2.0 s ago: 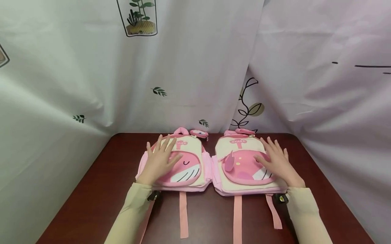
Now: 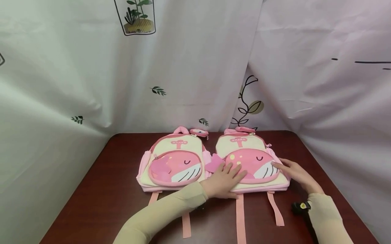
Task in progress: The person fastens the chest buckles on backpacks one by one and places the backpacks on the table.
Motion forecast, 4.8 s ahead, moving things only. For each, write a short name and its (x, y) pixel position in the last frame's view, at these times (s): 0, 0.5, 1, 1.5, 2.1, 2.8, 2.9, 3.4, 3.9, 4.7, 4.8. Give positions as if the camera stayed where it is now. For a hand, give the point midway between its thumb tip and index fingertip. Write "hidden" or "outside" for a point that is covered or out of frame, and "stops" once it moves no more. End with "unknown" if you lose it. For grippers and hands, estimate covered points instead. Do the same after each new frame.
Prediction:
pink whale backpack: (247, 163) (247, 164) (253, 159) (260, 142) (254, 149) (244, 151) (243, 151) (238, 151) (237, 149) (240, 149) (242, 150)
left hand: (242, 186) (243, 185) (250, 177) (246, 156) (247, 157) (231, 137) (229, 133) (226, 121) (218, 122) (217, 137) (219, 141)
right hand: (276, 163) (275, 167) (283, 160) (296, 135) (273, 124) (244, 143) (242, 145) (232, 149) (227, 151) (229, 166) (230, 169)

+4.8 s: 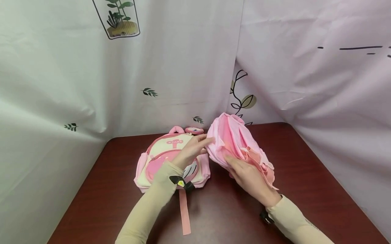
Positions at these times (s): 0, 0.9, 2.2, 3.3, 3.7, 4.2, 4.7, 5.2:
pink whale backpack: (235, 146) (245, 152) (239, 153) stops
left hand: (212, 138) (213, 164) (209, 163) (228, 154) (240, 162) (242, 172) (241, 174) (247, 171)
right hand: (224, 165) (229, 179) (226, 188) (261, 152) (253, 154) (246, 163) (245, 165) (247, 161)

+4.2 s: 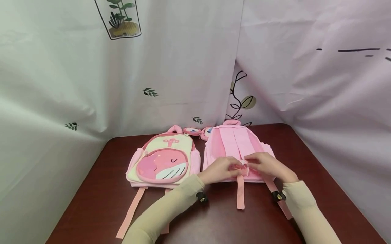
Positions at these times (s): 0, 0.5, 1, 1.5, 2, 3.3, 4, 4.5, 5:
left hand: (241, 172) (241, 174) (247, 170) (250, 168) (242, 143) (240, 144) (240, 148) stops
right hand: (245, 163) (244, 165) (246, 161) (253, 154) (254, 145) (247, 149) (248, 151) stops

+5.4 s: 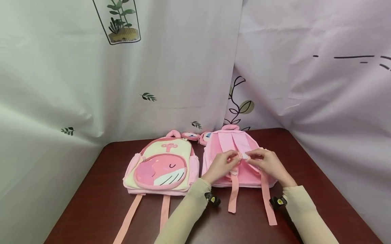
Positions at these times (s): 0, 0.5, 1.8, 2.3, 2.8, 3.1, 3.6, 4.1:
pink whale backpack: (237, 159) (238, 159) (252, 157) (254, 158) stops
left hand: (239, 157) (237, 170) (256, 165) (220, 154) (178, 157) (182, 176) (182, 188) (182, 188)
right hand: (245, 159) (240, 170) (258, 166) (237, 156) (209, 152) (202, 152) (194, 158) (194, 159)

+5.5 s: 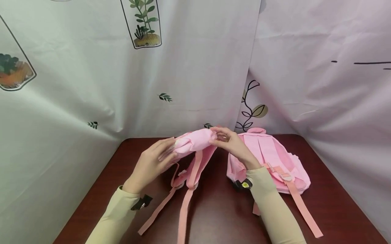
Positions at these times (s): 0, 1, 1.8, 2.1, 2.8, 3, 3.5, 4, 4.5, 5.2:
pink whale backpack: (191, 150) (191, 152) (189, 152) (185, 152) (180, 152) (178, 153) (178, 155) (180, 154) (179, 152) (175, 151)
left hand: (173, 149) (182, 149) (180, 146) (173, 141) (154, 135) (151, 136) (153, 144) (156, 140) (147, 144) (137, 144)
right hand: (208, 137) (202, 137) (200, 137) (201, 137) (210, 134) (209, 136) (208, 137) (210, 134) (208, 131) (207, 135)

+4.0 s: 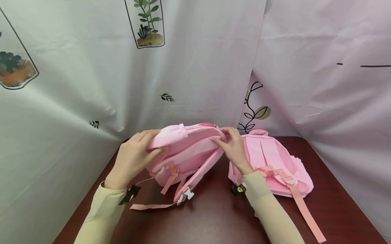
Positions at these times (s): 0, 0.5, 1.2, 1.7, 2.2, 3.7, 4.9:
pink whale backpack: (182, 155) (181, 154) (177, 152) (178, 148) (180, 152) (184, 158) (185, 161)
left hand: (158, 141) (149, 145) (139, 144) (136, 143) (140, 150) (149, 169) (151, 162)
right hand: (213, 135) (210, 132) (209, 136) (205, 143) (207, 148) (206, 158) (207, 160)

